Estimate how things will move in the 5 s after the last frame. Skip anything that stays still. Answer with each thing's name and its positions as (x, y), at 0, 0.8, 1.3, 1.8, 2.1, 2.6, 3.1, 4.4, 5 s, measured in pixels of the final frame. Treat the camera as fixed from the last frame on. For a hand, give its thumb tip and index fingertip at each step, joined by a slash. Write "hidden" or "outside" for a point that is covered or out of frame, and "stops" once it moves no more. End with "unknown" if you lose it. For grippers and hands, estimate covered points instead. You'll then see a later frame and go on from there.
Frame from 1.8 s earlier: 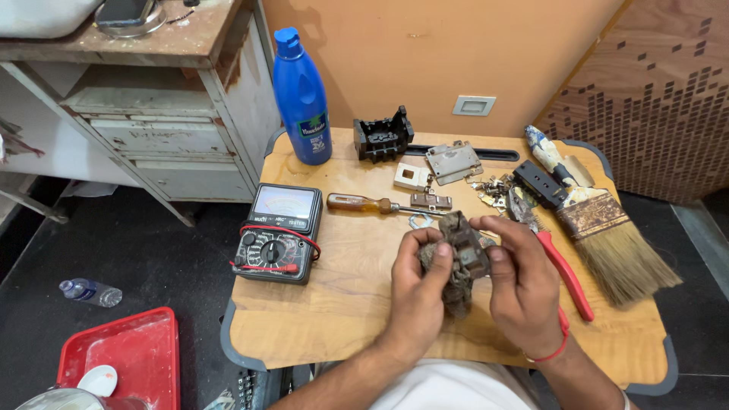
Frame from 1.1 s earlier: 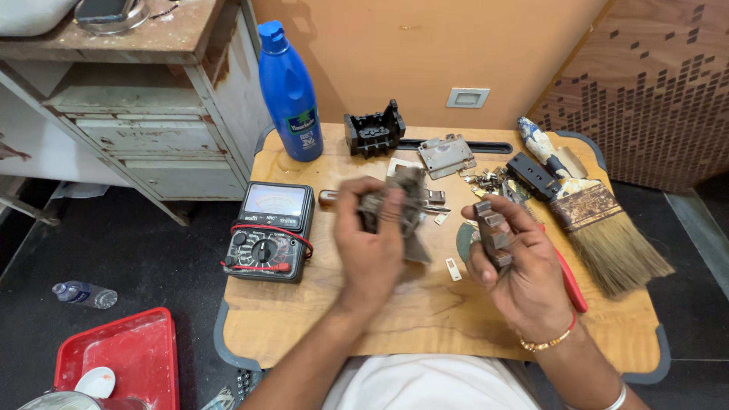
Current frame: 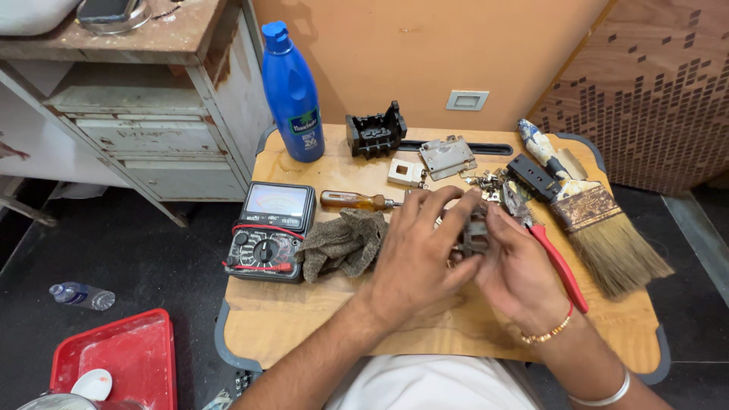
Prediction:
E-shaped metal core: (475, 235) (435, 251) (439, 251) (449, 253) (423, 227) (421, 227) (419, 226) stops
green sandpaper piece: hidden (470, 240) (478, 244) (463, 258) (493, 230) (443, 233) (435, 227) (435, 240) (437, 228)
left hand: (476, 262)/(474, 188) (440, 273)/(432, 226) (440, 275)/(441, 232) (451, 275)/(455, 239) (430, 240)/(423, 207) (425, 234)/(418, 216) (419, 228)/(418, 214) stops
right hand: (499, 209)/(470, 198) (476, 254)/(494, 226) (492, 250)/(490, 246) (483, 258)/(477, 255) (502, 217)/(504, 209) (446, 214)/(446, 212) (441, 209)/(440, 210) (446, 218)/(442, 218) (447, 215)/(445, 215)

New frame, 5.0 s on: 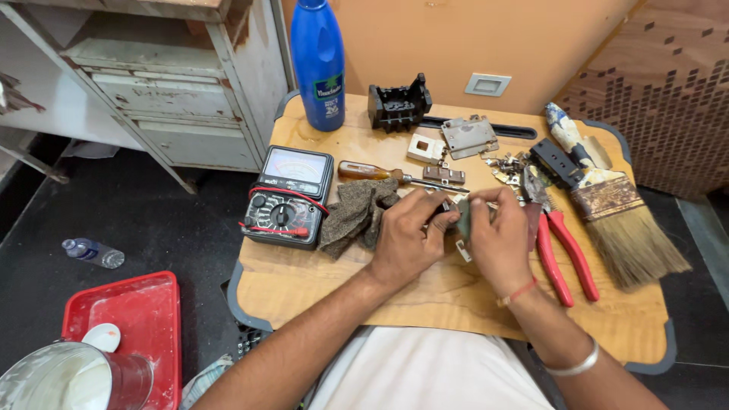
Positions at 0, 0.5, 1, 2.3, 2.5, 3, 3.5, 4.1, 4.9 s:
E-shaped metal core: (447, 210) (454, 225) (455, 216) (488, 211) (486, 212) (489, 213) (485, 211) (481, 203) (474, 211)
green sandpaper piece: (464, 220) (513, 208) (515, 226) (499, 246) (508, 231) (498, 228) (492, 233) (482, 236) (508, 209)
left hand: (454, 215)/(448, 197) (453, 210)/(452, 198) (431, 180)/(460, 190) (476, 183)/(500, 184) (472, 180)/(498, 180) (478, 187)/(503, 188) (467, 198)/(497, 188) (464, 197)/(485, 179) (458, 192)/(480, 181)
right hand: (476, 206)/(472, 207) (534, 195)/(527, 180) (532, 215)/(523, 204) (524, 239)/(516, 245) (528, 227)/(526, 228) (518, 221)/(514, 222) (515, 225)/(505, 224) (507, 235)/(498, 232) (533, 213)/(534, 212)

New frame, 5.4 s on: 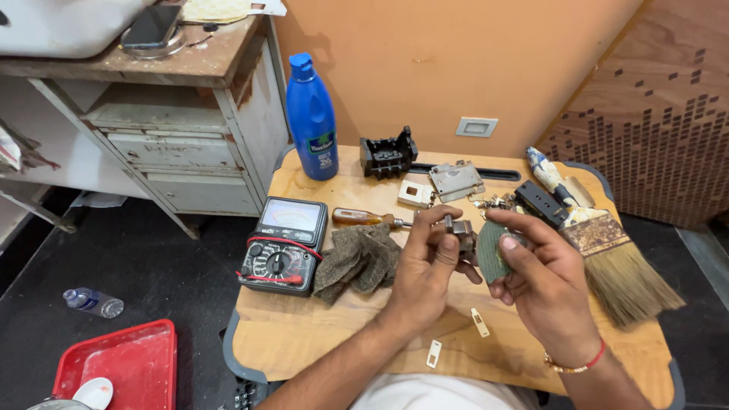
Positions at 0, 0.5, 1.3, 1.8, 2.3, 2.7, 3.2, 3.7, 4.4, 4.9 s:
E-shaped metal core: (460, 237) (467, 237) (479, 242) (509, 259) (487, 240) (493, 263) (467, 233) (478, 241) (488, 251) (489, 249)
green sandpaper piece: (492, 251) (495, 248) (497, 260) (499, 233) (501, 259) (488, 238) (481, 257) (495, 253) (497, 259) (502, 263)
left hand: (453, 235)/(460, 212) (473, 250)/(476, 216) (487, 242)/(490, 223) (523, 262)/(531, 245) (498, 244)/(506, 230) (503, 266)/(511, 251) (477, 241)/(483, 229) (487, 247)/(494, 231) (499, 254)/(505, 238) (492, 254)/(496, 235)
right hand: (508, 245)/(492, 220) (503, 228)/(484, 213) (506, 230)/(488, 222) (515, 221)/(497, 221) (510, 231)/(493, 231) (500, 228)/(484, 229) (491, 231)/(475, 226) (502, 226)/(486, 225) (498, 224)/(484, 224) (497, 229)/(483, 231)

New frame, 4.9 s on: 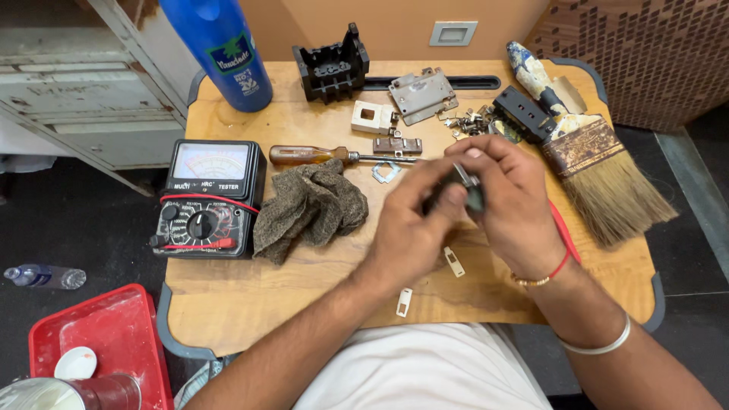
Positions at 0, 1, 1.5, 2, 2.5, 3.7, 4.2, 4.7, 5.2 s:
E-shaped metal core: (458, 182) (431, 167) (445, 185) (438, 177) (425, 171) (428, 198) (436, 195) (436, 186) (435, 184)
green sandpaper piece: (475, 198) (454, 194) (463, 202) (465, 184) (446, 196) (492, 175) (470, 216) (443, 217) (442, 206)
left hand: (461, 189)/(466, 163) (443, 175)/(453, 152) (455, 194)/(465, 169) (443, 181)/(459, 162) (430, 178)/(444, 154) (406, 179)/(442, 159) (410, 184)/(454, 173) (425, 185)/(455, 176) (424, 183)/(452, 173)
right hand: (468, 155)/(450, 159) (463, 159)/(442, 160) (468, 151)/(447, 151) (477, 140)/(453, 142) (467, 156)/(445, 153) (534, 158)/(526, 152) (501, 212)/(495, 223) (474, 210)/(462, 209) (475, 207)/(460, 205)

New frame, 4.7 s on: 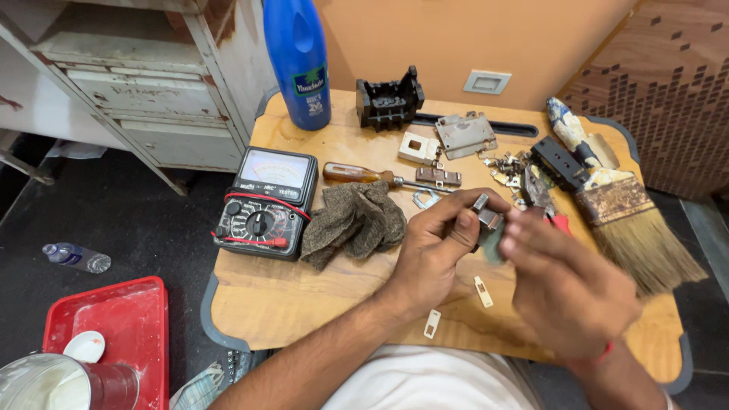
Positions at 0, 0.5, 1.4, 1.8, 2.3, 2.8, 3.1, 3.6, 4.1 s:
E-shaped metal core: (484, 216) (486, 214) (478, 208) (476, 215) (469, 210) (474, 214) (472, 210) (466, 215) (466, 226)
green sandpaper piece: (494, 244) (491, 234) (475, 236) (479, 231) (474, 237) (487, 234) (482, 229) (476, 231) (497, 220)
left hand: (477, 214)/(501, 210) (477, 212)/(501, 206) (461, 203)/(485, 198) (464, 205)/(488, 201) (458, 202)/(480, 200) (466, 206)/(487, 202) (467, 209)/(486, 206) (464, 205)/(481, 202) (457, 212)/(478, 209)
right hand: (523, 241)/(515, 238) (521, 239)/(510, 235) (503, 247)/(497, 239) (505, 237)/(497, 229) (500, 249)/(487, 244) (505, 238)/(497, 238) (507, 241)/(497, 237) (504, 239)/(491, 234) (522, 233)/(511, 223)

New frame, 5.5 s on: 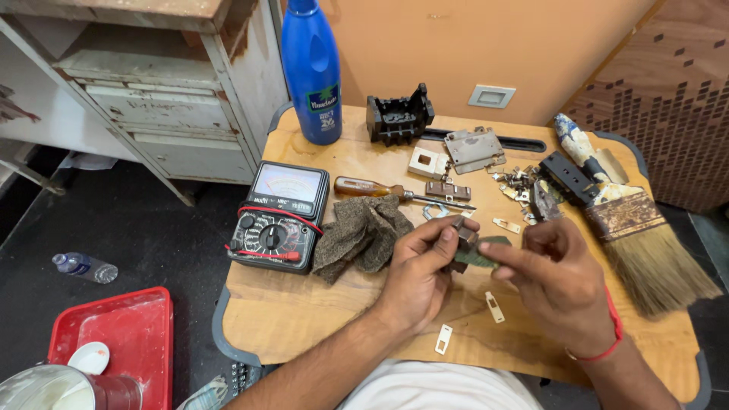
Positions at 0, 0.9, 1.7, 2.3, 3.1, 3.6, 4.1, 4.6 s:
E-shaped metal core: (462, 244) (458, 245) (467, 233) (479, 245) (475, 238) (479, 244) (485, 253) (489, 262)
green sandpaper piece: (483, 252) (496, 234) (492, 251) (495, 250) (486, 266) (485, 275) (485, 279) (537, 230)
left hand: (453, 229)/(472, 225) (455, 229)/(470, 224) (458, 238)/(466, 216) (469, 248)/(477, 229) (468, 248)/(473, 226) (470, 251)/(474, 230) (484, 261)/(486, 236) (492, 266)/(499, 243)
right hand: (497, 265)/(485, 241) (517, 239)/(512, 234) (499, 255)/(498, 232) (506, 243)/(499, 235) (494, 244)/(476, 233) (501, 251)/(487, 235) (503, 251)/(491, 233) (561, 219)/(553, 205)

